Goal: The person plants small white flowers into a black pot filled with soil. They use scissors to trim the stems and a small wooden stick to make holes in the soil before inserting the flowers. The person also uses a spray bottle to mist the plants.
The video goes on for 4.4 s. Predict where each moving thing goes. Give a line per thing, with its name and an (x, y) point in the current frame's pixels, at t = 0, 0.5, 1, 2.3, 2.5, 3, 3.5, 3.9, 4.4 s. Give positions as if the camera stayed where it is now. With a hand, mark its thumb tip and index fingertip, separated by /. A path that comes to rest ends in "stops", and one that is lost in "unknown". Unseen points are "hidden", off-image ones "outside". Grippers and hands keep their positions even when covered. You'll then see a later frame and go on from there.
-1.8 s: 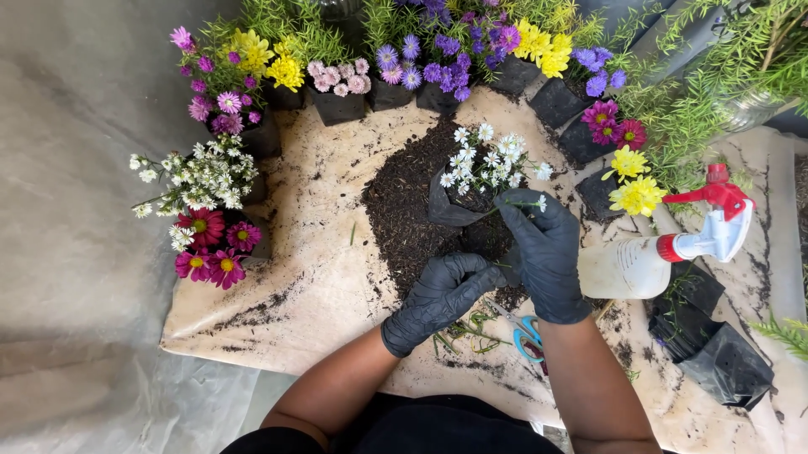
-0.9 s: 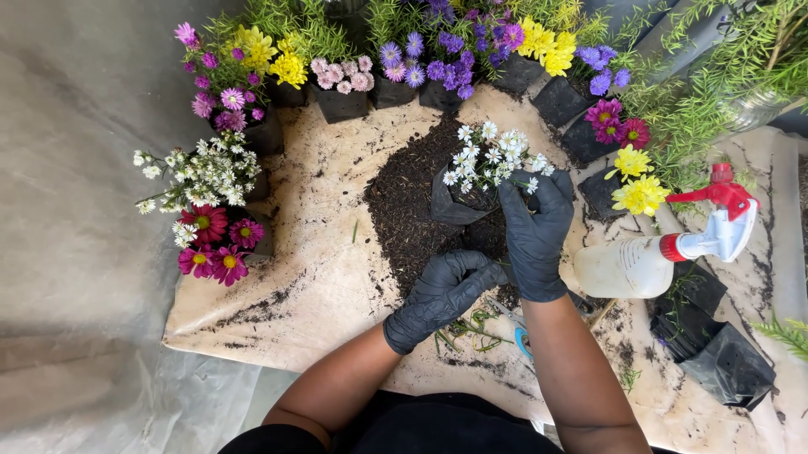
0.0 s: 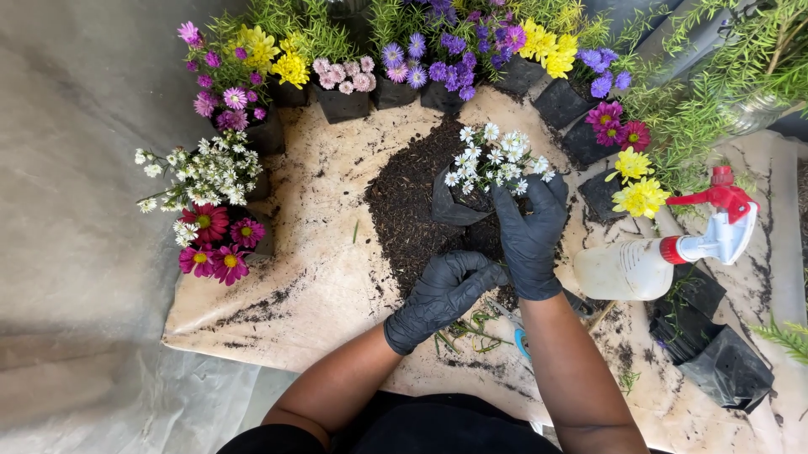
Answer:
left hand: (500, 267)/(502, 276) (500, 268)/(502, 277) (502, 269)/(506, 280) (617, 409)/(614, 417) (611, 402)/(623, 417) (597, 404)/(613, 417) (586, 406)/(600, 411) (605, 419)/(617, 415) (589, 278)/(573, 277)
right hand: (501, 183)/(515, 176) (494, 186)/(510, 188) (501, 211)/(521, 200) (395, 329)/(387, 322) (392, 334)/(385, 326) (396, 338)/(382, 328) (396, 330)/(385, 332) (418, 296)/(409, 293) (520, 324)/(505, 328)

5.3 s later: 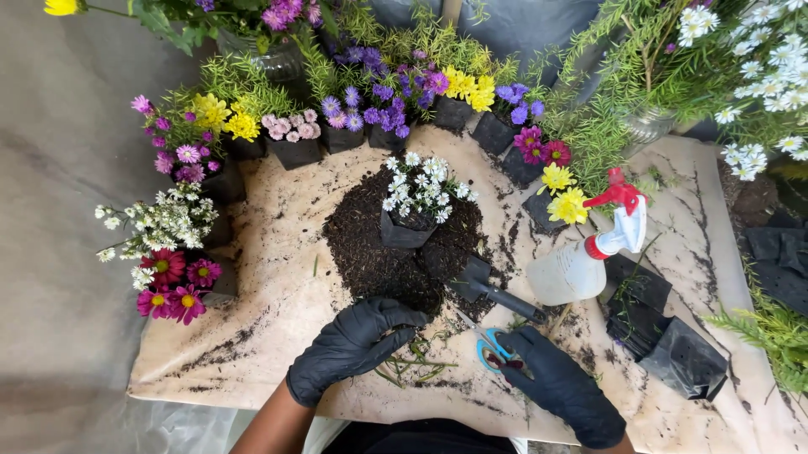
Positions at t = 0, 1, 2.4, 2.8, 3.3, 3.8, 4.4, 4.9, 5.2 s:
blue-handled scissors: (487, 343) (688, 317) (682, 111) (684, 113) (670, 119) (717, 299) (542, 345) (528, 351) (528, 351)
white flower sprig with several blooms: (696, 25) (696, 25) (668, 40) (657, 36) (655, 31) (623, 110) (465, 218) (504, 263) (500, 265)
left hand: (411, 332)/(427, 320) (485, 329)/(503, 322) (690, 41)/(677, 34) (675, 49)/(661, 46) (688, 29)/(671, 28) (692, 113)/(670, 50) (455, 252)/(423, 174) (474, 285)/(455, 220) (454, 280)/(450, 235)
right hand: (502, 367)/(494, 337) (665, 335)/(666, 298) (663, 109)/(646, 124) (674, 113)/(657, 127) (662, 124)/(645, 137) (690, 307)/(694, 287) (550, 359)/(552, 338) (512, 292)/(505, 273) (481, 274)/(479, 253)

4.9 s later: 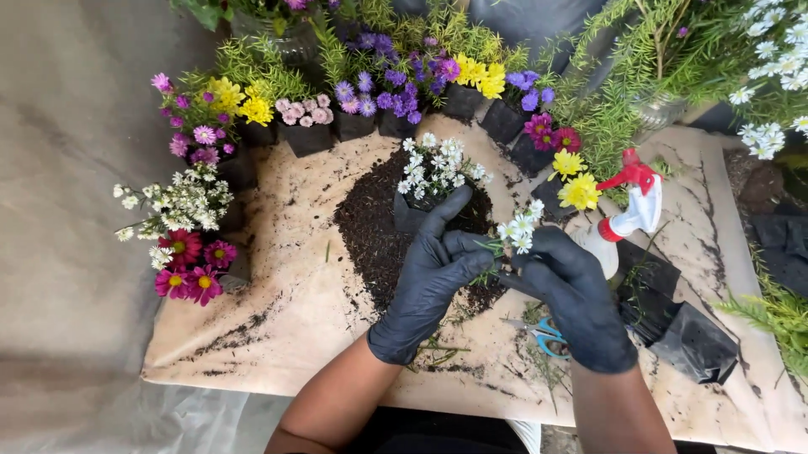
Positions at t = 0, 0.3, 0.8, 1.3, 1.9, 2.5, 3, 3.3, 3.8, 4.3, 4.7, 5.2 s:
white flower sprig with several blooms: (516, 233) (511, 237) (526, 240) (517, 233) (530, 234) (524, 231) (517, 233) (511, 234) (516, 233) (503, 225) (498, 231) (460, 224)
left hand: (487, 256)/(466, 196) (466, 252)/(461, 212) (487, 274)/(486, 239) (491, 268)/(488, 240) (494, 267)/(492, 250) (492, 267)/(491, 252) (493, 270)/(490, 260) (485, 253)/(487, 241) (485, 263)/(483, 245) (486, 259)/(487, 248) (483, 258)/(485, 250) (454, 267)/(452, 253)
right hand: (522, 266)/(516, 248) (491, 250)/(489, 230) (506, 253)/(515, 228) (497, 244)/(505, 224) (507, 244)/(516, 218) (511, 245)/(515, 220) (505, 254)/(507, 229) (501, 252)/(502, 228) (506, 248)/(508, 227) (507, 250)/(505, 238) (498, 250)/(497, 241) (563, 343)/(555, 321)

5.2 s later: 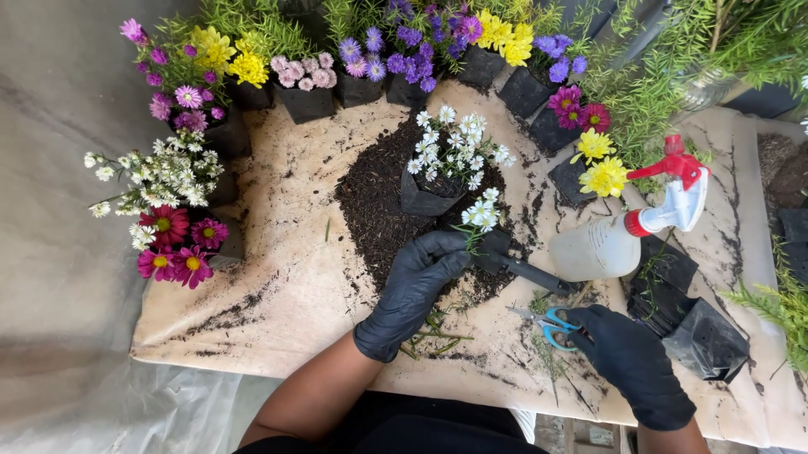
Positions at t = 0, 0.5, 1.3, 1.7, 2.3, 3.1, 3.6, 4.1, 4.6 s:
blue-handled scissors: (550, 324) (544, 315) (515, 294) (513, 292) (512, 293) (514, 277) (515, 272) (514, 269) (522, 270)
white flower sprig with several blooms: (480, 218) (489, 222) (504, 232) (504, 234) (500, 237) (502, 216) stops
left hand: (466, 259)/(464, 244) (472, 261)/(470, 245) (480, 263)/(480, 248) (480, 262)/(480, 248) (481, 262)/(480, 249) (480, 260)/(477, 245) stops
right hand: (570, 335)/(563, 312) (543, 332)/(532, 323) (520, 313)/(507, 304) (515, 310)/(504, 302) (510, 312)/(499, 298) (517, 300)/(512, 265) (519, 291)/(516, 265) (522, 289)/(518, 262) (528, 294)/(535, 258)

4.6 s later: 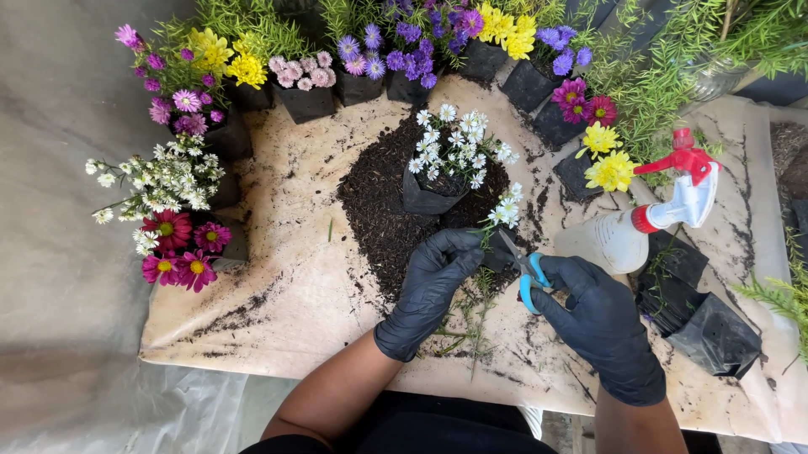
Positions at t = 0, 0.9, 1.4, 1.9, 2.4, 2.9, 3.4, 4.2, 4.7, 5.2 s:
blue-handled scissors: (526, 269) (527, 264) (528, 263) (536, 254) stops
right hand: (533, 293)/(541, 256) (531, 283)/(541, 255) (535, 284)/(544, 253) (543, 269)/(557, 238) stops

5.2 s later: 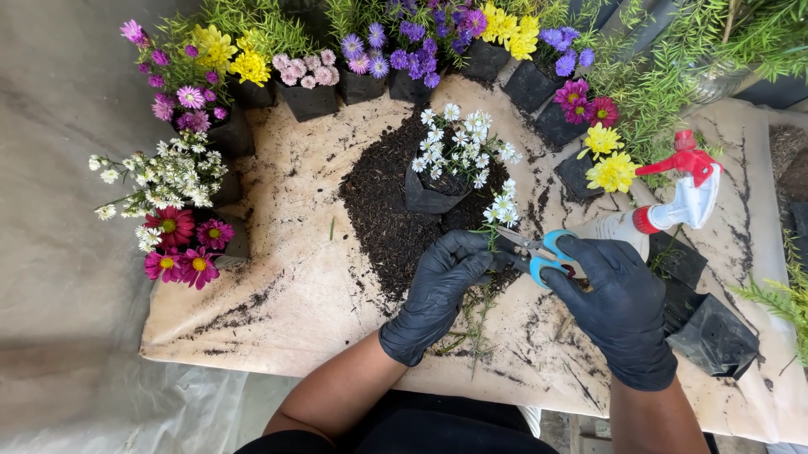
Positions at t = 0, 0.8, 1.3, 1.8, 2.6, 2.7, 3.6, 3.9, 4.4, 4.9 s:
blue-handled scissors: (538, 251) (539, 251) (539, 253) (538, 252) (546, 243) (545, 243) (545, 241) (547, 240) (568, 305) (540, 319)
white flower sprig with several blooms: (500, 211) (500, 212) (498, 211) (498, 209) (498, 208) (499, 207) (498, 207) (496, 207) (482, 198) (489, 206)
right hand: (547, 264)/(559, 238) (547, 267)/(560, 239) (546, 269)/(559, 240) (548, 268)/(559, 237) (554, 259)/(567, 228) (555, 259)/(568, 227) (556, 257)/(570, 226) (558, 252)/(573, 225) (573, 319)/(573, 290) (552, 309)/(543, 301)

